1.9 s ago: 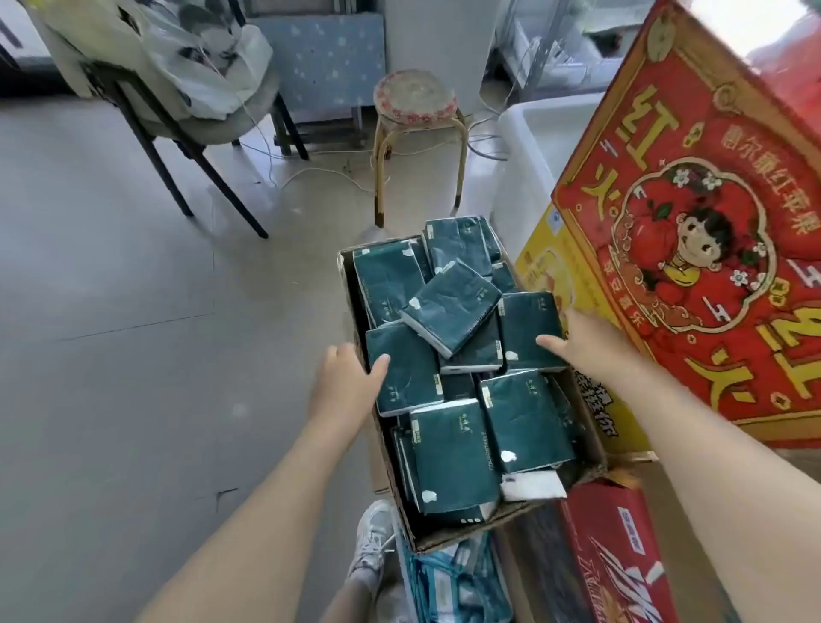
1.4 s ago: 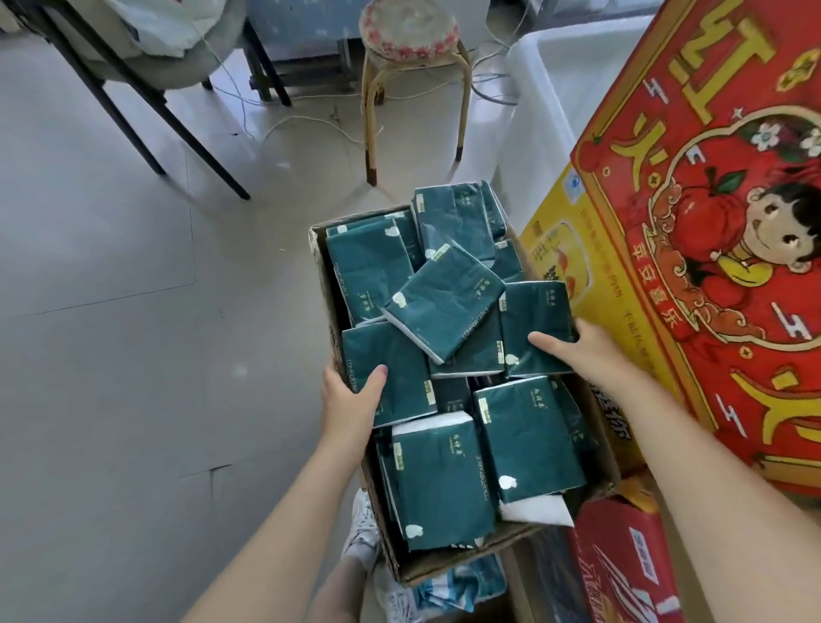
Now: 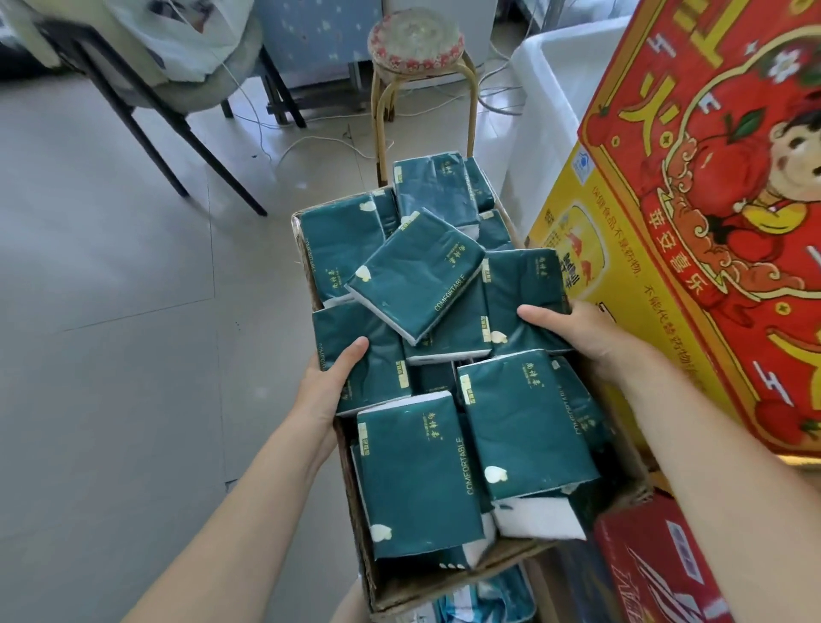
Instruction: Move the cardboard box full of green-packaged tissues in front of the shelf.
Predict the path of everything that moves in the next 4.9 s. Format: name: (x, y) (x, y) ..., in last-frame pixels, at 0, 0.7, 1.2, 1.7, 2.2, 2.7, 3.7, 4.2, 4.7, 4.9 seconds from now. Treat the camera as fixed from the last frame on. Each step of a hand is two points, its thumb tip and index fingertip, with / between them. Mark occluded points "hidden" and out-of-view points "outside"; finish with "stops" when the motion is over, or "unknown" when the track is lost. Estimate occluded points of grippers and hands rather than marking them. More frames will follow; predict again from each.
cardboard box of green tissue packs: (462, 385) outside hidden hidden hidden hidden outside outside outside outside
left hand: (368, 342)/(361, 341) outside unknown
right hand: (511, 308)/(516, 303) (194, 437)/(240, 423) unknown

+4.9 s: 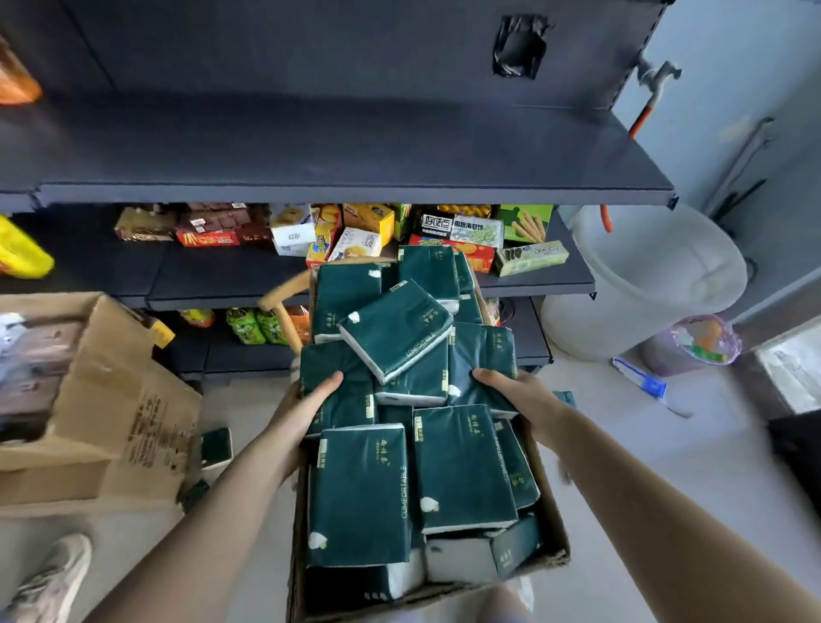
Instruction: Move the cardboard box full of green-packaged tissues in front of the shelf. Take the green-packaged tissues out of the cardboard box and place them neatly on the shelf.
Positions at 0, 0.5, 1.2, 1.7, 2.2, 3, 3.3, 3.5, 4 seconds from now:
cardboard box of green tissue packs: (421, 434) (448, 410) (396, 391) (388, 389) (375, 377) stops
left hand: (340, 366)/(337, 368) (387, 407)/(371, 407) (347, 423)/(328, 442) (361, 421)/(345, 449) (358, 406)/(345, 433) (356, 401)/(348, 432) (326, 401)/(302, 443) (258, 341)/(222, 360) outside
right hand: (470, 373)/(476, 384) (477, 339)/(475, 341) (378, 329)/(380, 324) (363, 333)/(359, 326) (357, 325)/(351, 323) (360, 314)/(343, 294) (367, 280)/(358, 271) (361, 236)/(354, 224) outside

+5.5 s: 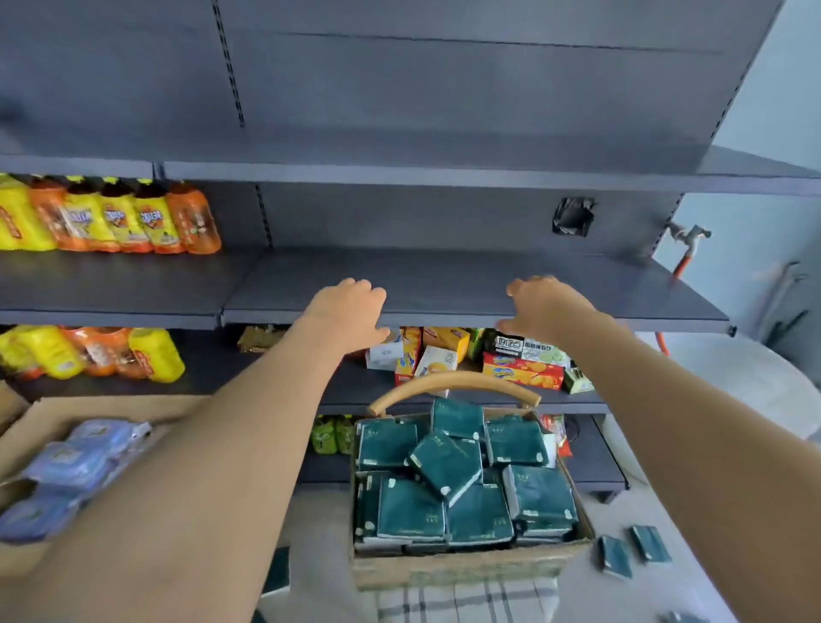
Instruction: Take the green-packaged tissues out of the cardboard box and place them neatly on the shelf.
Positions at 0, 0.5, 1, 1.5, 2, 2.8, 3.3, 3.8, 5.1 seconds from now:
green tissue pack: (386, 443) (386, 443) (386, 443) (390, 449) (383, 438) (241, 289) (29, 102) (126, 55) (263, 66)
green tissue pack: (445, 465) (445, 465) (439, 468) (442, 434) (436, 430) (376, 287) (273, 150) (298, 100) (342, 104)
left hand: (389, 322)/(374, 302) (388, 414)/(378, 399) (381, 435)/(368, 428) (380, 449)/(366, 423) (376, 437)/(362, 421) (251, 284)/(235, 282) (111, 116)/(107, 111) (175, 79)/(167, 71) (288, 116)/(273, 97)
right hand: (497, 320)/(512, 293) (459, 434)/(474, 415) (436, 478)/(459, 464) (439, 440)/(450, 437) (435, 439)/(449, 435) (379, 282)/(393, 276) (278, 144)/(298, 139) (300, 94)/(313, 89) (343, 103)/(348, 93)

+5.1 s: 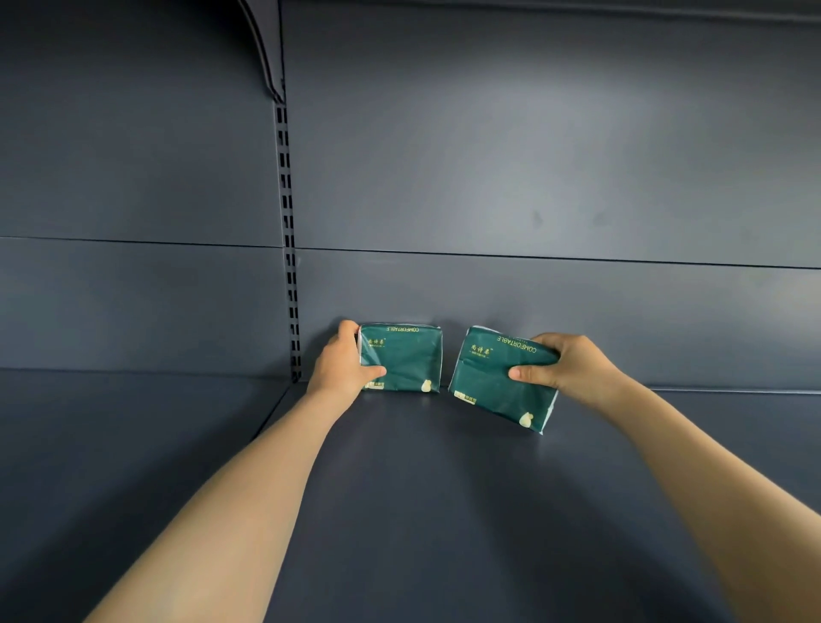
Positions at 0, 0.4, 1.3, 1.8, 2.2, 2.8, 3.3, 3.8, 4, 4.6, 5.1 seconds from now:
green tissue pack: (399, 357) (387, 341) stops
green tissue pack: (505, 378) (511, 371) (406, 364) stops
left hand: (381, 370)/(358, 340) (369, 371)/(341, 353) (370, 464)/(356, 430) (370, 471)/(353, 441) (313, 419)/(287, 392) unknown
right hand: (506, 374)/(512, 357) (514, 367)/(519, 347) (408, 356)/(418, 320) (406, 362)/(416, 322) (474, 381)/(482, 344) unknown

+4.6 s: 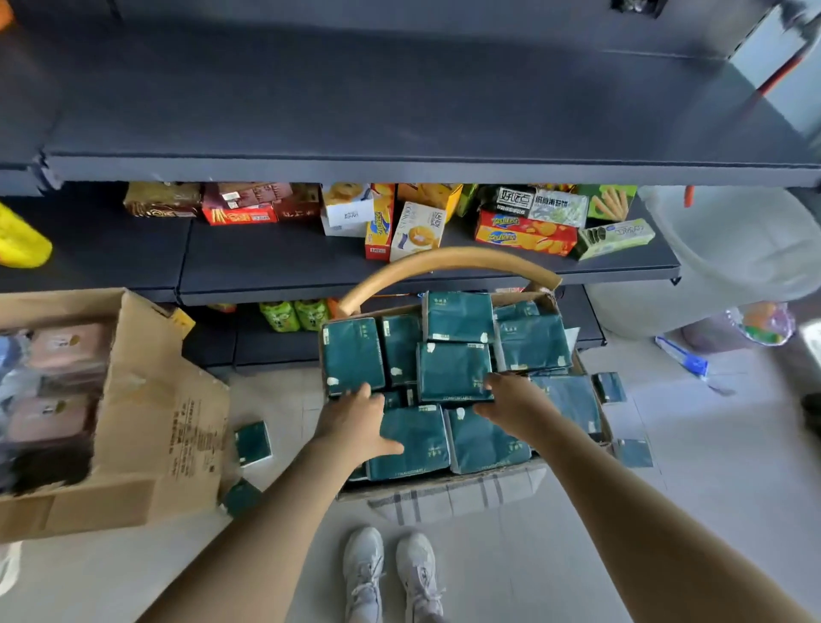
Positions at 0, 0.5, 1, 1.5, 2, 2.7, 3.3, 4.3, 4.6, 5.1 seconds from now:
green tissue pack: (409, 442) (382, 435) (364, 407) (280, 270) hidden hidden outside outside outside outside
green tissue pack: (453, 371) (452, 369) (464, 381) (440, 276) outside hidden outside outside outside outside
left hand: (404, 444)/(376, 412) (377, 444)/(348, 407) (337, 386)/(341, 397) (250, 280)/(266, 277) unknown
right hand: (474, 405)/(487, 390) (452, 370)/(486, 368) (464, 374)/(485, 389) (445, 275)/(462, 255) outside unknown

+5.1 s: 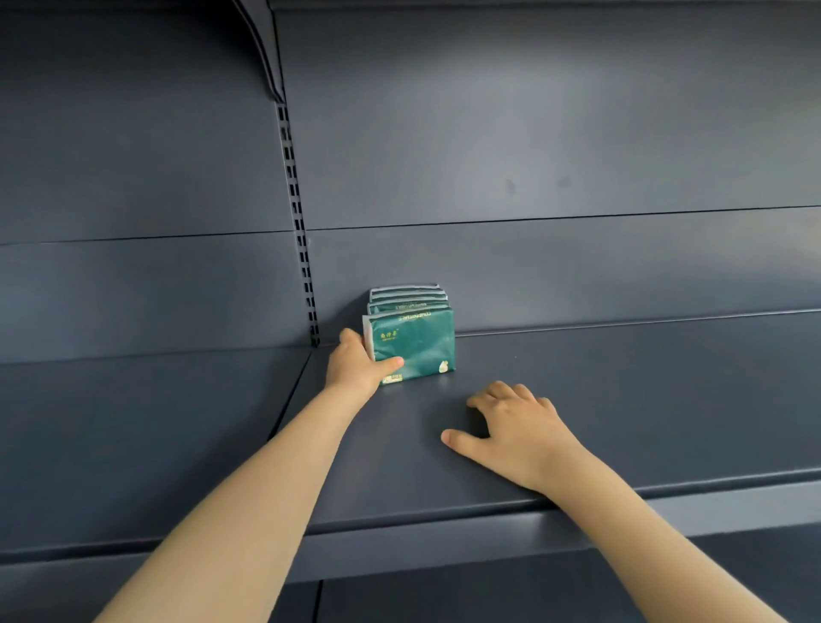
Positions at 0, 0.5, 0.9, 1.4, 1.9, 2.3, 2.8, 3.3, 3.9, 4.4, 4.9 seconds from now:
left hand: (399, 359)/(366, 347) (396, 346)/(376, 358) (364, 392)/(344, 380) (227, 520)/(137, 524) unknown
right hand: (440, 428)/(462, 405) (441, 428)/(464, 409) (444, 433)/(476, 420) (611, 459)/(621, 370) unknown

